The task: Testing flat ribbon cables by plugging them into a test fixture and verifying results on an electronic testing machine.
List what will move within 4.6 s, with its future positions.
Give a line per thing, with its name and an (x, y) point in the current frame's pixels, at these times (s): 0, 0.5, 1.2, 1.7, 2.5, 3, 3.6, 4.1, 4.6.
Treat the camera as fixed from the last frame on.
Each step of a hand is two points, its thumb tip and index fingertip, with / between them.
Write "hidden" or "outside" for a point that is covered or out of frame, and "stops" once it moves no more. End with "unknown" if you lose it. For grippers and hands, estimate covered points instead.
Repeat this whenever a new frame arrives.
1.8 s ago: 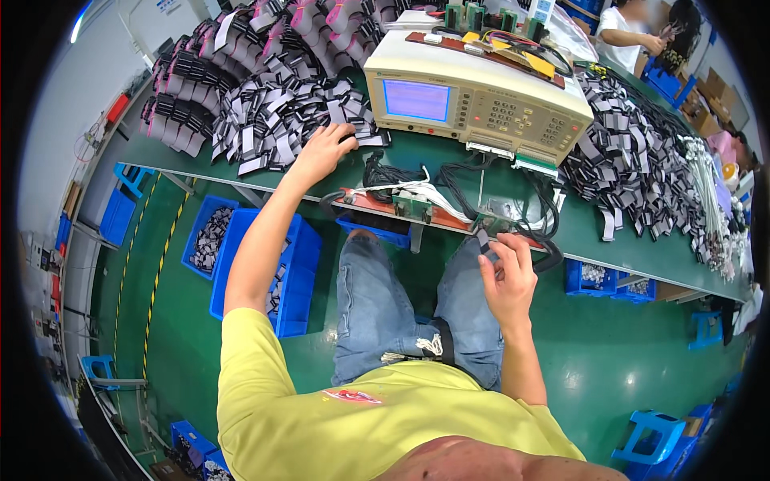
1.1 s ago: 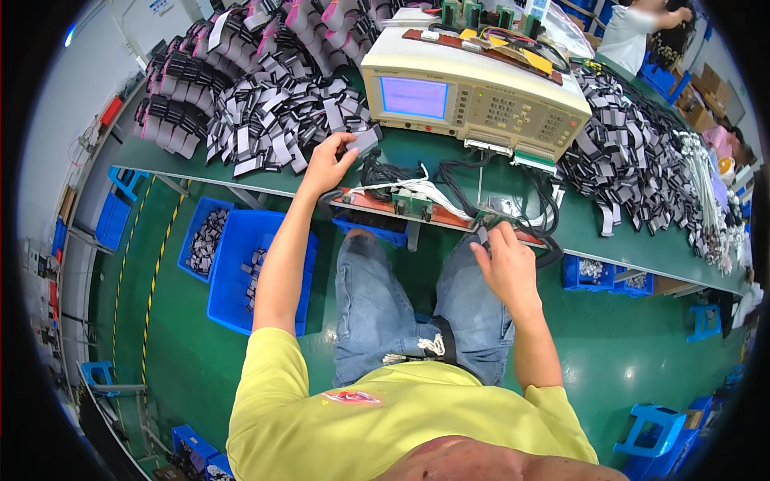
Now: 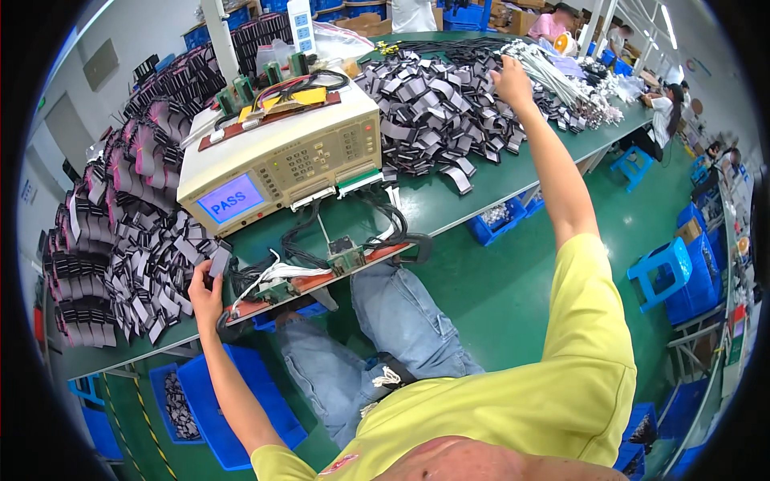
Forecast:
short grey ribbon cable with black connectors: (219, 262) (210, 274) (359, 312) (356, 306) (345, 277) (345, 274) (346, 298) (341, 279) (340, 272)
left hand: (218, 276)/(210, 263) (204, 288)/(194, 276) (348, 321)/(338, 305) (348, 317)/(338, 303) (333, 288)/(323, 277) (336, 286)/(324, 276) (348, 303)/(336, 290) (344, 285)/(331, 272) (341, 281)/(332, 270)
right hand: (489, 71)/(499, 59) (417, 270)/(415, 257) (380, 310)/(378, 294) (374, 305)/(369, 277) (367, 269)/(372, 256) (366, 262)/(372, 253) (345, 307)/(347, 293) (342, 281)/(347, 278) (340, 276)/(346, 273)

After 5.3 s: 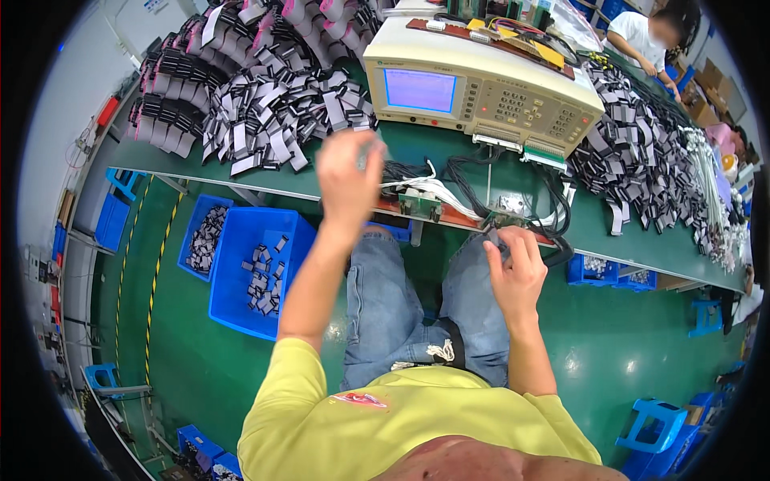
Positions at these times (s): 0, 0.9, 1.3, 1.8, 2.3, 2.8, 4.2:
short grey ribbon cable with black connectors: (493, 239) (492, 239) (488, 239) (614, 202) (681, 179) hidden hidden
short grey ribbon cable with black connectors: hidden (377, 127) (377, 135) (373, 135) (366, 137) (363, 136) (479, 275)
left hand: (381, 154)/(372, 145) (367, 117)/(368, 106) (362, 133)/(362, 122) (352, 134)/(354, 121) (348, 134)/(350, 123) (342, 135)/(343, 124) (458, 278)/(458, 261)
right hand: (489, 244)/(500, 234) (487, 247)/(499, 241) (482, 249)/(499, 249) (480, 267)/(488, 270) (674, 181)/(681, 181) (614, 236)/(623, 226) (486, 282)/(494, 250)

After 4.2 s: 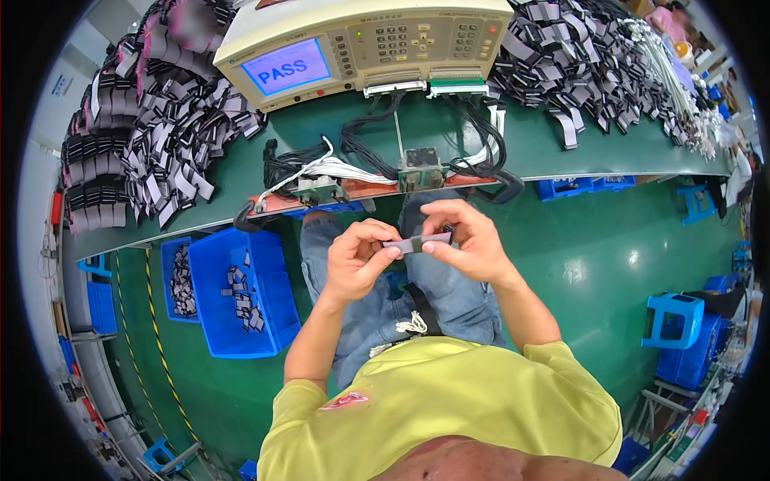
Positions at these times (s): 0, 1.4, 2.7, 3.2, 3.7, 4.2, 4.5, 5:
short grey ribbon cable with black connectors: (416, 243) (410, 193) (401, 192) (400, 191) (399, 186) (415, 200) (418, 195) (419, 194)
left hand: (395, 253)/(386, 236) (391, 204)/(382, 186) (399, 202)/(392, 190) (399, 201)/(393, 187) (395, 193)/(389, 184) (250, 129)/(244, 146) (259, 136)/(254, 153) (258, 135)/(255, 152)
right hand: (427, 248)/(424, 211) (437, 190)/(451, 183) (404, 195)/(413, 195) (404, 194)/(414, 195) (397, 192)/(417, 192) (414, 213)/(425, 197) (416, 210)/(425, 193) (416, 212)/(430, 198)

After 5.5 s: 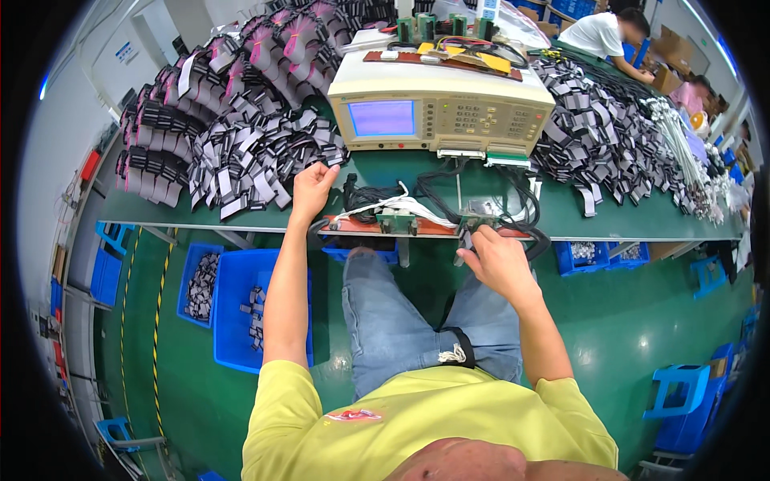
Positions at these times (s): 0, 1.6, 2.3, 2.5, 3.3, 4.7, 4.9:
short grey ribbon cable with black connectors: hidden hidden hidden (292, 130) (452, 281) (472, 273) (470, 260)
left hand: (336, 168)/(327, 182) (329, 181)/(319, 195) (320, 155)/(320, 150) (295, 134)/(289, 131) (443, 287)/(440, 280) (450, 283)/(447, 273) (452, 271)/(447, 260)
right hand: (463, 254)/(479, 250) (639, 172)/(644, 164) (623, 222)/(626, 217) (623, 222)/(625, 218) (471, 285)/(468, 261) (487, 280)/(502, 269) (488, 265)/(504, 255)

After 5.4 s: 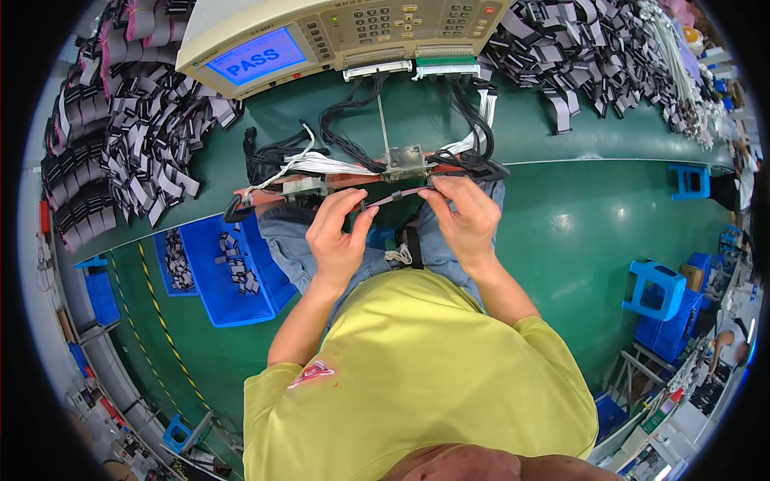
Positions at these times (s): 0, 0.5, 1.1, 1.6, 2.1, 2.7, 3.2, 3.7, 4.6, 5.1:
short grey ribbon cable with black connectors: (396, 196) (395, 193) (394, 197) (395, 193) (394, 186) (393, 183) (407, 193) (408, 193) (396, 180) (560, 79)
short grey ribbon cable with black connectors: hidden hidden hidden hidden hidden hidden hidden (161, 173) (229, 133) (230, 132)
left hand: (373, 208)/(363, 192) (372, 208)/(362, 193) (376, 215)/(369, 200) (392, 198)/(382, 185) (394, 193)/(384, 183) (391, 187)/(381, 184) (190, 179)/(176, 186) (170, 168)/(162, 176) (239, 135)/(231, 130) (234, 137)/(225, 132)
right hand: (426, 191)/(438, 181) (425, 188)/(436, 181) (407, 208)/(419, 191) (396, 199)/(407, 199) (394, 193)/(402, 191) (397, 187)/(412, 187) (411, 206)/(418, 195) (414, 207)/(417, 198) (401, 197)/(419, 197) (437, 245)/(458, 255)

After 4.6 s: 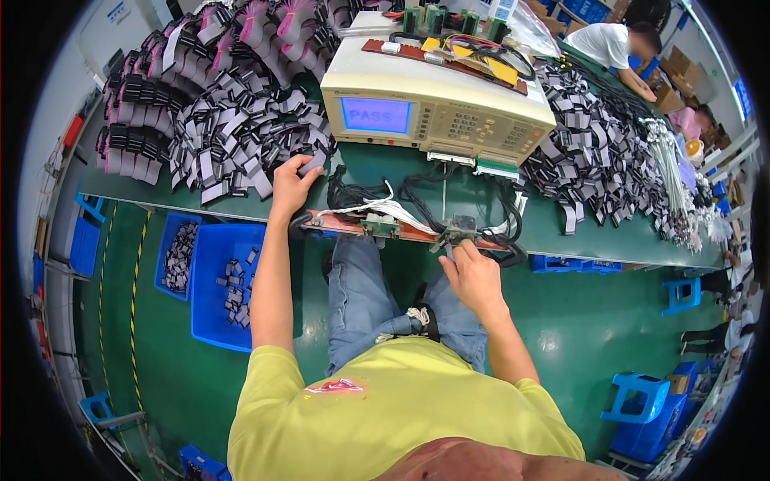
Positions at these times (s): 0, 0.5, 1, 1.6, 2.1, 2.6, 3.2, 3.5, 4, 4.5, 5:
short grey ribbon cable with black connectors: (443, 245) (572, 190) (641, 157) hidden hidden hidden hidden hidden hidden hidden hidden
short grey ribbon cable with black connectors: (312, 164) (311, 163) (304, 162) (348, 223) (447, 292) (447, 258) (441, 246) (441, 247) (442, 245) (437, 273) (442, 240)
left hand: (319, 169)/(313, 162) (314, 169)/(307, 161) (306, 167)/(301, 162) (344, 235)/(343, 230) (426, 300)/(429, 279) (426, 262)/(428, 247) (423, 251)/(422, 234) (421, 254)/(421, 236) (423, 252)/(422, 236) (432, 276)/(435, 264) (438, 249)/(433, 238)
right hand: (443, 260)/(457, 263) (461, 306)/(477, 316) (634, 160)/(647, 148) (483, 287)/(485, 277) (465, 293)/(468, 286) (467, 262)/(476, 253) (463, 248)/(474, 247) (465, 249)/(476, 247) (464, 245)/(476, 244) (435, 277)/(446, 263) (445, 244)/(453, 245)

